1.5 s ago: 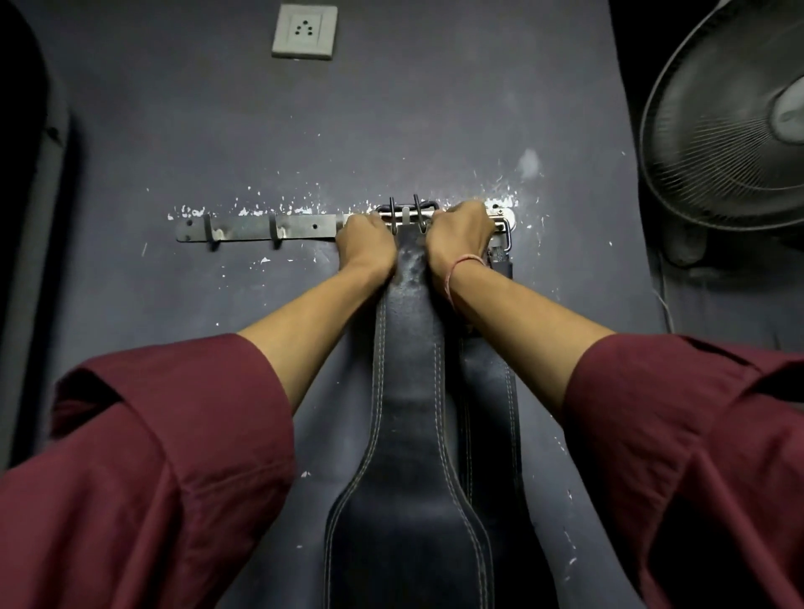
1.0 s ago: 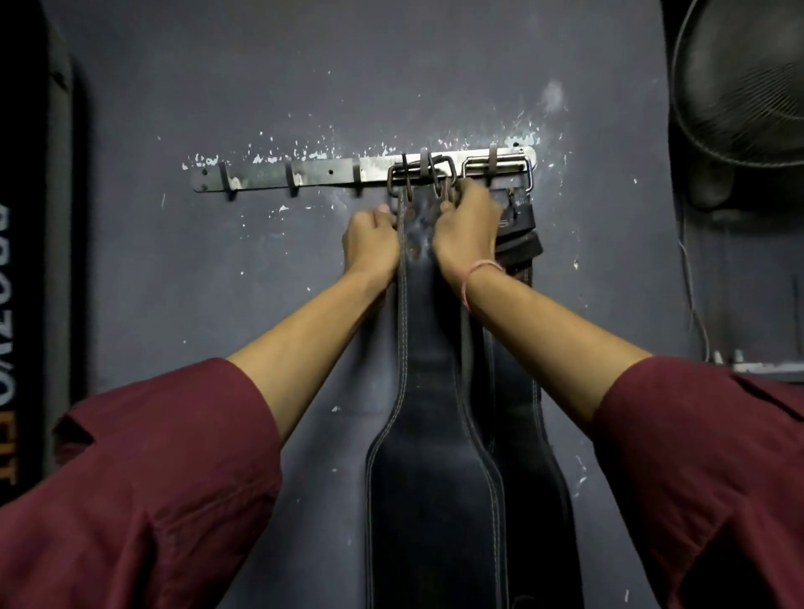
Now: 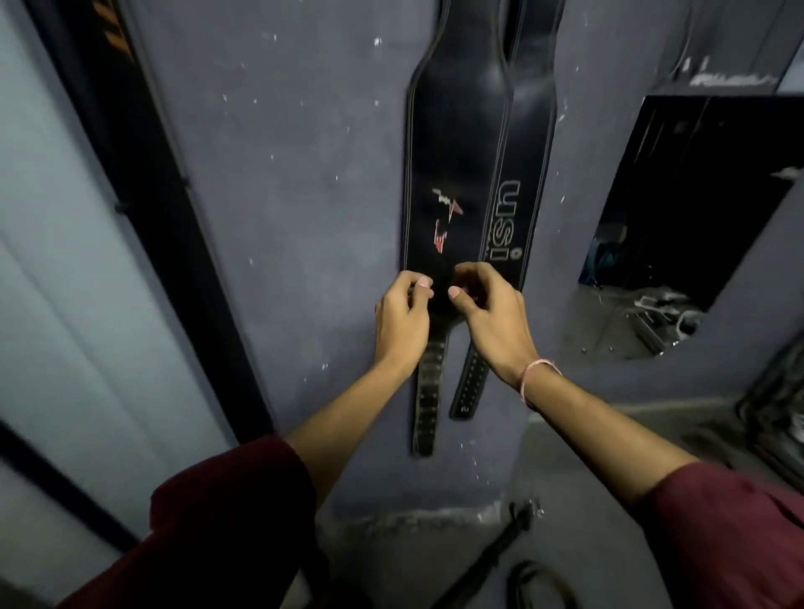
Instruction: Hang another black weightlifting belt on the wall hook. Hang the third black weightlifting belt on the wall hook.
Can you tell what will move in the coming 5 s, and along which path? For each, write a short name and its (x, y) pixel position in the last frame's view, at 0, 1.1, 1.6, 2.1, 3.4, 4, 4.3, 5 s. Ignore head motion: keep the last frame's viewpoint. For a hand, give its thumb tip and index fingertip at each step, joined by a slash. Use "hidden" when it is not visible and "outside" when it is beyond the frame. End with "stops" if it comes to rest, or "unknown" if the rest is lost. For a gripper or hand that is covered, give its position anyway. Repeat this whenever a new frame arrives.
black USI leather belt: (477, 571) (477, 571) (477, 571) (488, 565) (464, 575) (511, 539) (522, 519) (473, 476)
left hand: (422, 280)/(432, 287) (446, 533)/(448, 540) (473, 565)/(467, 563) (482, 589)/(472, 573) (467, 511)/(470, 518) (497, 433)/(497, 417) (520, 384)/(523, 378) (494, 172)/(513, 178)
right hand: (453, 288)/(456, 267) (491, 558)/(485, 549) (487, 578)/(486, 581) (493, 601)/(493, 598) (478, 537)/(475, 527) (521, 402)/(513, 424) (529, 355)/(524, 366) (512, 204)/(493, 192)

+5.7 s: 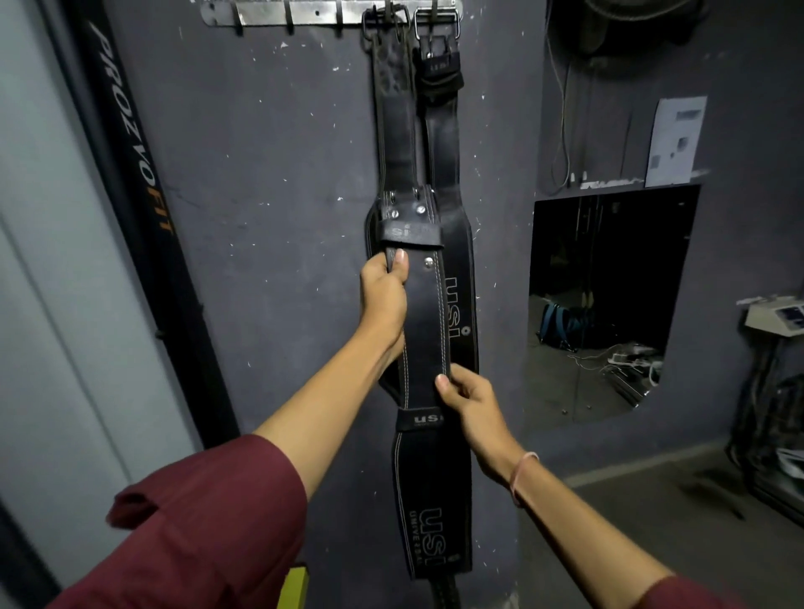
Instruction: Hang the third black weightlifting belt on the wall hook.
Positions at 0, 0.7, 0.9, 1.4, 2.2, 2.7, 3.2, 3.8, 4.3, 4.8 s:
black USI leather belt: (431, 458) (443, 427) (444, 431) (446, 406) (452, 367) (443, 322) (428, 314) (443, 304) (454, 348) (474, 307)
left hand: (406, 250)/(413, 271) (428, 334)/(429, 323) (424, 336)/(431, 331) (415, 297)/(424, 305) (416, 240)/(422, 270) (416, 284)/(423, 300) (392, 264)/(395, 296) (405, 264)/(409, 309) (407, 229)/(409, 259) (465, 428)/(451, 430)
right hand: (437, 378)/(425, 385) (447, 283)/(447, 316) (445, 310)/(437, 323) (460, 364)/(448, 353) (450, 408)/(453, 376) (447, 330)/(452, 314) (451, 373)/(442, 363) (455, 283)/(459, 279) (461, 307)/(463, 285) (487, 262)/(490, 240)

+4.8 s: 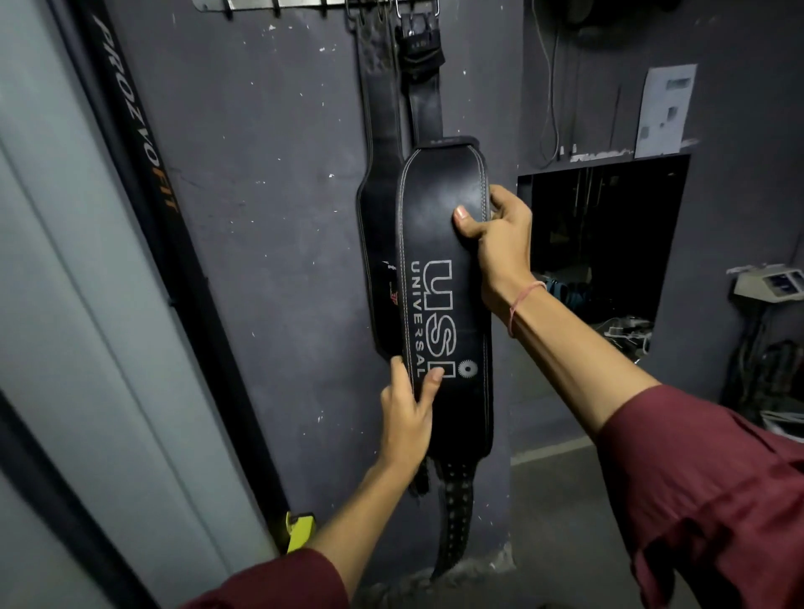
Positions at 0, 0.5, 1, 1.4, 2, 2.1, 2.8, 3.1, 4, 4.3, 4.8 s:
black USI leather belt: (443, 264) (447, 259) (441, 334) (446, 361) (458, 396) (460, 409) (426, 437) (432, 422) (477, 440) (489, 430) (440, 373)
left hand: (437, 367)/(427, 371) (423, 291)/(412, 297) (422, 219)/(428, 216) (452, 267)/(448, 255) (384, 200)/(408, 217) (385, 196)/(398, 217) (439, 232)/(426, 224) (418, 228)/(397, 220) (468, 313)/(449, 297) (441, 189)/(440, 199) (375, 186)/(392, 202)
right hand: (454, 224)/(456, 204) (465, 216)/(467, 199) (447, 268)/(448, 269) (450, 226)/(442, 227) (440, 312)/(434, 290) (439, 322)/(434, 305) (439, 363)/(455, 370) (444, 251)/(448, 242) (483, 187)/(479, 183) (478, 197)/(478, 183) (412, 191)/(408, 190)

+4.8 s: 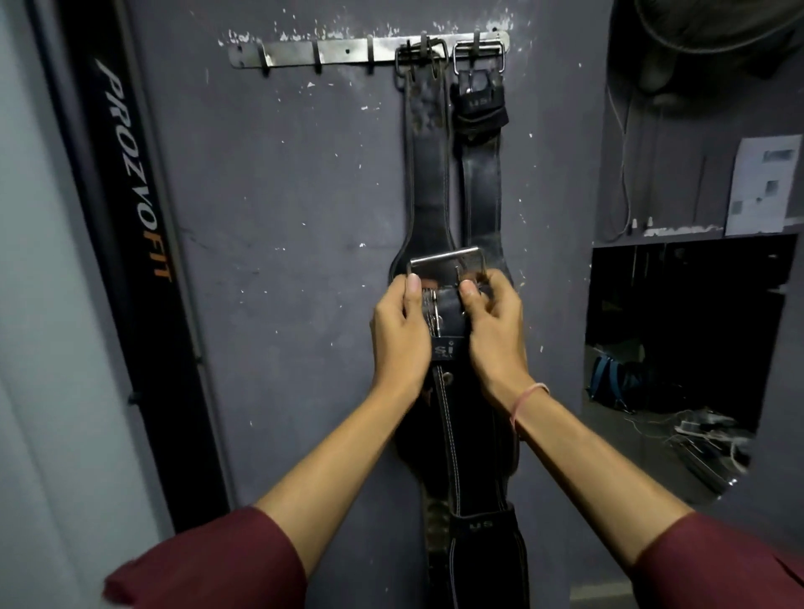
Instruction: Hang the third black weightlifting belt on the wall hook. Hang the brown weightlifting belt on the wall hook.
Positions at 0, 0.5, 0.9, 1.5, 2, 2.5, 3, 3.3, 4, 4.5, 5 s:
black USI leather belt: (484, 534) (399, 393) (390, 275) (382, 277) (381, 339) stops
left hand: (410, 273)/(433, 293) (358, 162)/(379, 186) (331, 42)/(347, 66) (338, 61)/(343, 74) (350, 192)/(352, 193) (445, 357)/(443, 350) (592, 592)/(598, 602) outside outside outside outside
right hand: (462, 281)/(456, 280) (429, 168)/(414, 193) (400, 41)/(400, 80) (397, 54)/(389, 85) (402, 189)/(407, 174) (470, 349)/(479, 328) outside/(635, 582) outside outside outside outside

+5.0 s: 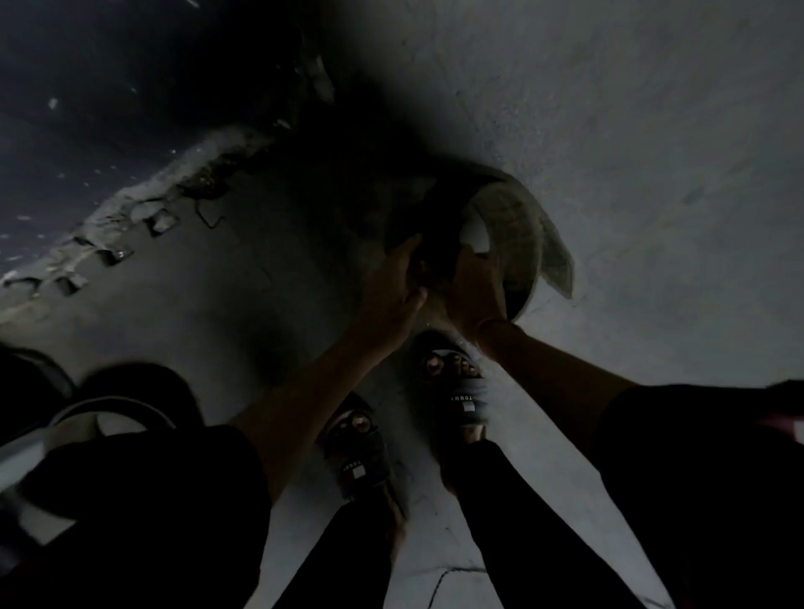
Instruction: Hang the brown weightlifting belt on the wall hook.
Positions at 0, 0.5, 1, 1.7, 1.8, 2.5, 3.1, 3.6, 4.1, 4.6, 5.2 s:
brown leather belt: (484, 249) (742, 383) hidden hidden hidden hidden hidden hidden hidden hidden hidden
left hand: (422, 291)/(413, 241) (672, 381)/(577, 279) unknown
right hand: (440, 267)/(454, 261) (585, 378)/(603, 357) unknown

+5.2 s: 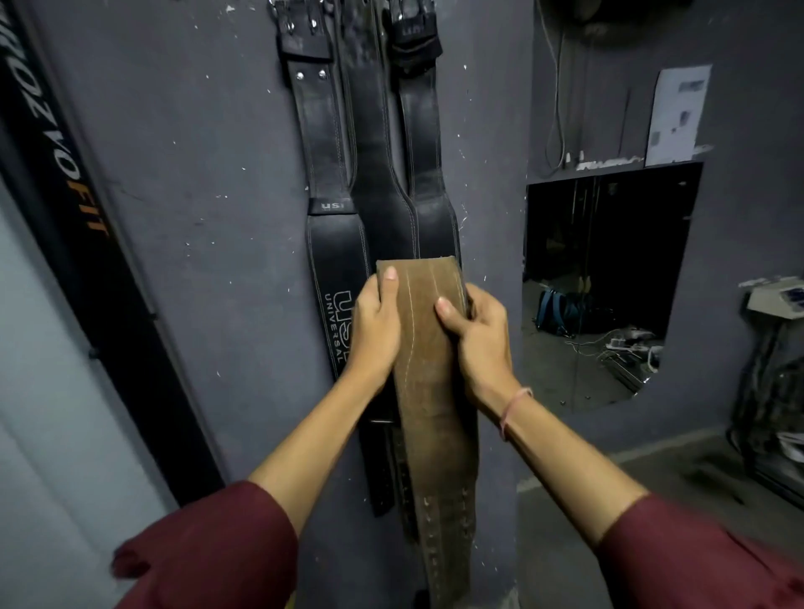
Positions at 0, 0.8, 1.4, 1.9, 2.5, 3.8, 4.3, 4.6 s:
brown leather belt: (432, 352) (435, 334) (446, 315) (448, 324) (464, 353) (449, 414) (446, 413) (444, 397)
left hand: (390, 269)/(411, 280) (383, 271)/(398, 289) (427, 270)/(427, 291) (464, 429)/(453, 422) (443, 295)/(437, 277) (439, 290)/(446, 276) (423, 295)/(427, 278) (429, 308)/(423, 297)
right hand: (437, 303)/(429, 294) (458, 334)/(458, 344) (439, 282)/(437, 280) (445, 277)/(447, 273) (462, 313)/(457, 299) (471, 330)/(463, 321) (457, 335)/(445, 333) (450, 265)/(436, 273)

